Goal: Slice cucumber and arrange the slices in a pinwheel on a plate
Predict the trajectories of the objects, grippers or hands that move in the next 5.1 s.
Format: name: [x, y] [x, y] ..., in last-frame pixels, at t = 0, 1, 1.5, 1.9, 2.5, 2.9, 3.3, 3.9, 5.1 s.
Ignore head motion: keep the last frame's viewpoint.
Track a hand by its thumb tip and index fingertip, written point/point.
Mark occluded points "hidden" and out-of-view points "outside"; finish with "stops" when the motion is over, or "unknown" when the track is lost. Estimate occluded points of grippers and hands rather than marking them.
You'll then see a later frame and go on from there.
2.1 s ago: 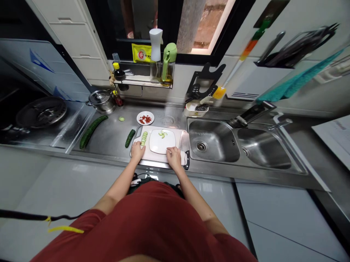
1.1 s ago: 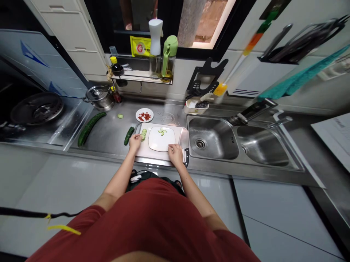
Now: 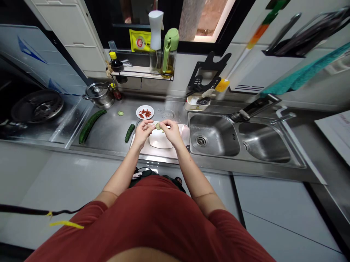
thin cucumber slice: [158, 127] [164, 123] [164, 123] [167, 124] [170, 130] [170, 135] [170, 134] [171, 135] [171, 137]
left hand: [156, 126]/[153, 123] [164, 123]/[160, 115] [166, 123]/[161, 115] [169, 125]/[165, 116] [170, 132]/[169, 127] [168, 136]/[169, 131] [168, 134]/[170, 133] [168, 138]/[172, 136] [167, 139]/[171, 137]
right hand: [160, 122]/[160, 126] [167, 125]/[166, 125] [166, 127]/[165, 127] [168, 126]/[169, 129] [172, 134]/[171, 135] [172, 136]/[171, 137] [172, 137]/[171, 136] [173, 138]/[172, 137] [174, 140]/[172, 138]

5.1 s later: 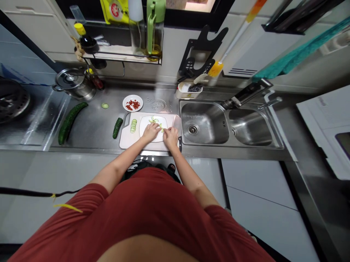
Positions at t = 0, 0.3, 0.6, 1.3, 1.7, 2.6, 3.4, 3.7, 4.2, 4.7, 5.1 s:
left hand: [158, 131]/[162, 129] [159, 132]/[163, 129] [159, 131]/[162, 129] [158, 132]/[161, 128] [158, 132]/[161, 128] [158, 132]/[161, 128] [159, 133]/[160, 129] [149, 132]/[150, 129] [131, 131]/[129, 130] [133, 132]/[130, 132] [133, 132]/[132, 132]

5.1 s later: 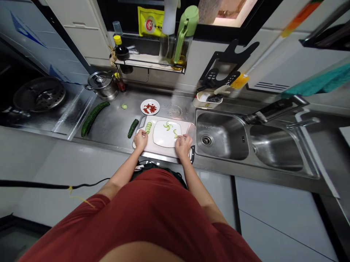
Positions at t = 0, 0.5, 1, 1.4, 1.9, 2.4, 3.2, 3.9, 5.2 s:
thin cucumber slice: [147, 132] [159, 121] [163, 120] [166, 119] [167, 123] [164, 122] [174, 127] [176, 133] [175, 132]
left hand: [147, 134]/[146, 133] [158, 120]/[155, 118] [162, 120]/[160, 117] [160, 116]/[163, 117] [165, 119]/[165, 113] [167, 125]/[162, 110] [175, 129]/[171, 125] [176, 133]/[174, 131] [174, 134]/[174, 132]
right hand: [179, 140]/[177, 137] [171, 124]/[170, 122] [165, 118]/[166, 120] [169, 116]/[169, 118] [169, 120]/[169, 122] [167, 122]/[168, 125] [175, 127]/[175, 128] [176, 133]/[176, 133] [178, 131]/[177, 132]

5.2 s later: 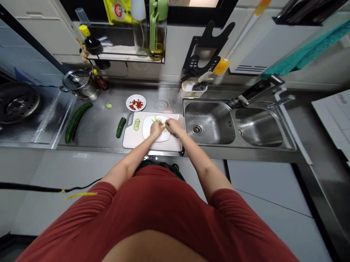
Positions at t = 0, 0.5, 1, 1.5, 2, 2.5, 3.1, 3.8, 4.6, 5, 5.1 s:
left hand: [164, 128]/[163, 126] [164, 127]/[163, 125] [162, 127]/[163, 126] [163, 128]/[163, 127] [163, 128]/[162, 127] [160, 129]/[164, 128] [162, 130]/[165, 128] [160, 129]/[164, 128] [156, 133]/[159, 131] [143, 131]/[144, 128] [138, 131]/[139, 128]
right hand: [167, 125]/[166, 126] [167, 124]/[166, 125] [169, 125]/[168, 125] [168, 126]/[167, 126] [168, 125]/[167, 126] [169, 126]/[167, 126] [169, 126]/[167, 127] [172, 127]/[170, 126] [171, 127]/[170, 126] [171, 129]/[170, 129] [170, 132]/[169, 132]

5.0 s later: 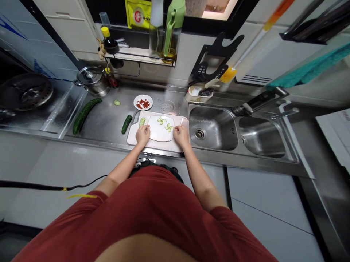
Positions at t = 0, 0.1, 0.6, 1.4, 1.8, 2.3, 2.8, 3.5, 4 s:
thin cucumber slice: [141, 125] [141, 125] [141, 125] [144, 123] [153, 118] [161, 123] [164, 114] stops
left hand: [148, 129]/[149, 127] [143, 129]/[144, 126] [141, 127]/[138, 125] [143, 124]/[142, 122] [152, 118]/[150, 116] [162, 122]/[159, 115] [162, 110]/[161, 118] [166, 114]/[165, 112] [165, 117]/[163, 114]
right hand: [175, 129]/[174, 129] [174, 132]/[173, 132] [178, 139]/[175, 139] [177, 139]/[175, 140] [171, 129]/[170, 129] [163, 119]/[163, 121] [168, 115]/[166, 115] [168, 117]/[166, 115] [166, 120]/[165, 120]

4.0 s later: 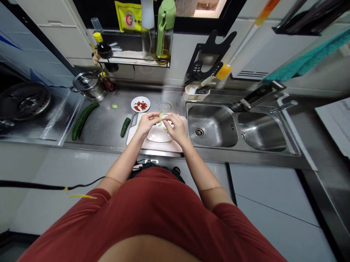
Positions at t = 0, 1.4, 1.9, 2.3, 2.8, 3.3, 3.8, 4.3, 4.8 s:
thin cucumber slice: [161, 116] [158, 133] stops
left hand: [162, 119]/[161, 115] [159, 135]/[158, 131] [157, 135]/[157, 133] [158, 134]/[159, 131] [157, 135]/[159, 132] [158, 135]/[159, 132] [158, 135]/[159, 132] [158, 136]/[159, 132] [155, 134]/[158, 129]
right hand: [164, 121]/[162, 122] [160, 135]/[159, 136] stops

